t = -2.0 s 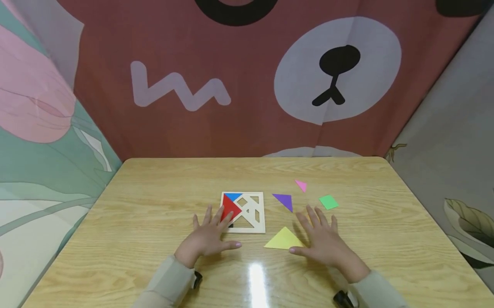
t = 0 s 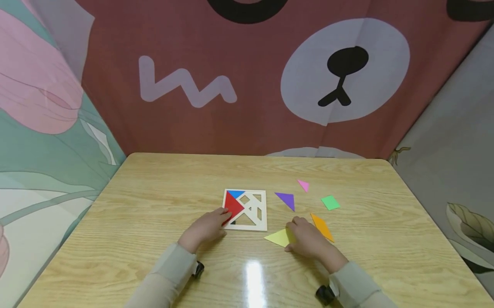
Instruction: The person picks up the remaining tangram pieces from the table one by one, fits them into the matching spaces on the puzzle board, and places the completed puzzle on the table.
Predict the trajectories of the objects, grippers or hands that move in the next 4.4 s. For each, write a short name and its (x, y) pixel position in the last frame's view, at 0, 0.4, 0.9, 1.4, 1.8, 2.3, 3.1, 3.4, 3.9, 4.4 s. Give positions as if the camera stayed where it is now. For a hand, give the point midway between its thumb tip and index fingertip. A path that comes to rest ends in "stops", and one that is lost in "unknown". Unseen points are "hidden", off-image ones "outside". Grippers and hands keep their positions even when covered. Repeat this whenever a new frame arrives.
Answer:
large yellow triangle tangram piece: (283, 238) (283, 238) (283, 238) (285, 238) (287, 238) (284, 237) (278, 235) (275, 232) (271, 228) (268, 224)
right hand: (288, 240) (289, 239) (289, 238) (291, 235) (293, 231) (291, 229) (284, 227) (282, 224) (279, 219) (275, 216)

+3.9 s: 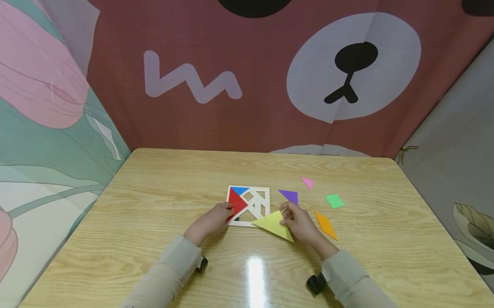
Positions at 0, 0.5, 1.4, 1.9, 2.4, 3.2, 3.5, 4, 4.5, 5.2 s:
large yellow triangle tangram piece: (275, 225) (272, 221) (270, 219) (266, 218) (263, 218) (258, 217) (257, 217) (254, 217) (252, 217) (249, 217)
right hand: (282, 217) (279, 213) (276, 210) (271, 210) (268, 210) (264, 210) (263, 210) (259, 209) (258, 209) (254, 209)

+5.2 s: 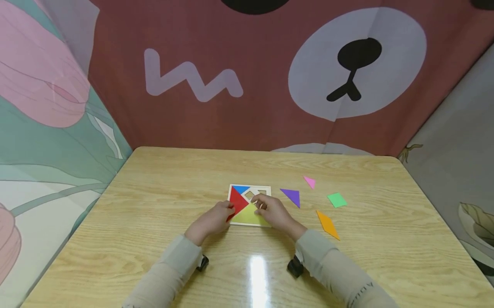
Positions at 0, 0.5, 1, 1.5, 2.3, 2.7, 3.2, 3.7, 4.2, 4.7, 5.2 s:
right hand: (255, 208) (253, 207) (252, 207) (252, 208) (252, 209) (252, 211) (256, 215) (259, 218) (263, 220) (276, 223) (284, 224)

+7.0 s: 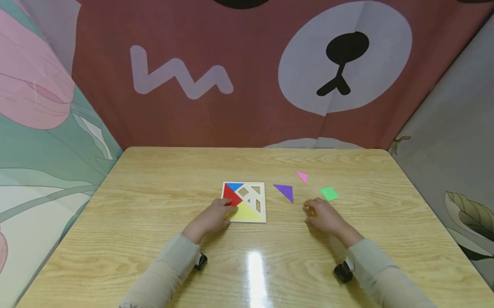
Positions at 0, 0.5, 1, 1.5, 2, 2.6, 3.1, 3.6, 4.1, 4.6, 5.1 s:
orange parallelogram tangram piece: (313, 211) (317, 212) (318, 212) (316, 213) (315, 213) (320, 218) (321, 220) (319, 220) (316, 219) (314, 216) (312, 215)
right hand: (308, 213) (313, 213) (315, 213) (317, 214) (317, 215) (320, 216) (322, 215) (322, 214) (319, 210) (316, 206) (314, 203)

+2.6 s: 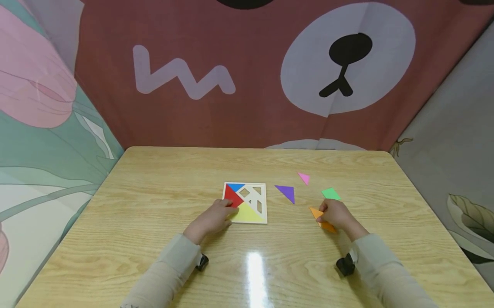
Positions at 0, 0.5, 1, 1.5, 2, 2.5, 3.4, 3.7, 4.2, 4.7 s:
orange parallelogram tangram piece: (323, 220) (323, 221) (321, 221) (319, 220) (316, 217) (314, 216) (311, 216) (308, 215) (303, 215) (297, 214)
right hand: (322, 217) (323, 217) (324, 216) (321, 212) (318, 207) (315, 205) (313, 204) (311, 204) (306, 204) (301, 203)

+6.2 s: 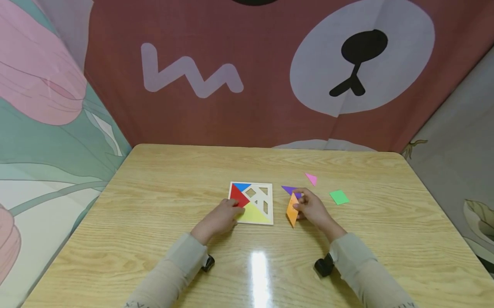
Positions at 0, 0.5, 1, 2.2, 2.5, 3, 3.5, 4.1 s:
orange parallelogram tangram piece: (293, 210) (286, 209) (281, 207) (274, 205) (273, 205) (271, 204) (269, 204) (267, 205)
right hand: (296, 199) (289, 199) (284, 196) (277, 194) (276, 193) (274, 192) (272, 193) (269, 194)

